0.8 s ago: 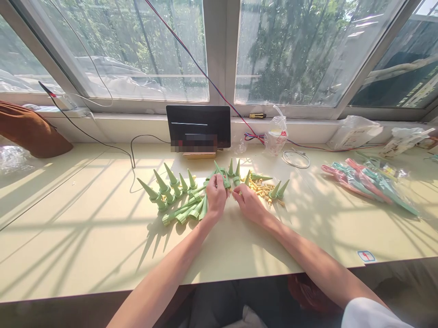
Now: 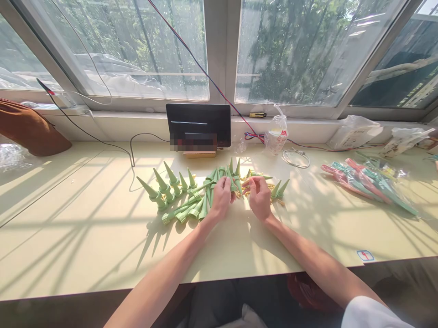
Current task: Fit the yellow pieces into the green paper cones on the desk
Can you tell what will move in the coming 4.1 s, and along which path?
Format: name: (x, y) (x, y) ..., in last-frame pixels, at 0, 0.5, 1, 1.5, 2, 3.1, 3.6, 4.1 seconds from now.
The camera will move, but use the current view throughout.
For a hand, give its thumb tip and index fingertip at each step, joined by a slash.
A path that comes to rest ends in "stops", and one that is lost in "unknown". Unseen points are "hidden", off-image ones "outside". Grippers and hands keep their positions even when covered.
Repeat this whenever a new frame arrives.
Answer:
left hand: (231, 176)/(234, 183) (239, 180)/(239, 184) (240, 180)/(239, 184) (239, 180)/(238, 184) (238, 179)/(236, 184) (238, 179)/(237, 181) (238, 180)/(238, 181) (235, 177)/(235, 181)
right hand: (251, 180)/(248, 182) (250, 180)/(248, 182) (249, 181)/(247, 183) (249, 181)/(246, 183) (247, 182)/(245, 183) (243, 183)/(243, 187) (243, 183)/(245, 192) (241, 184)/(241, 185)

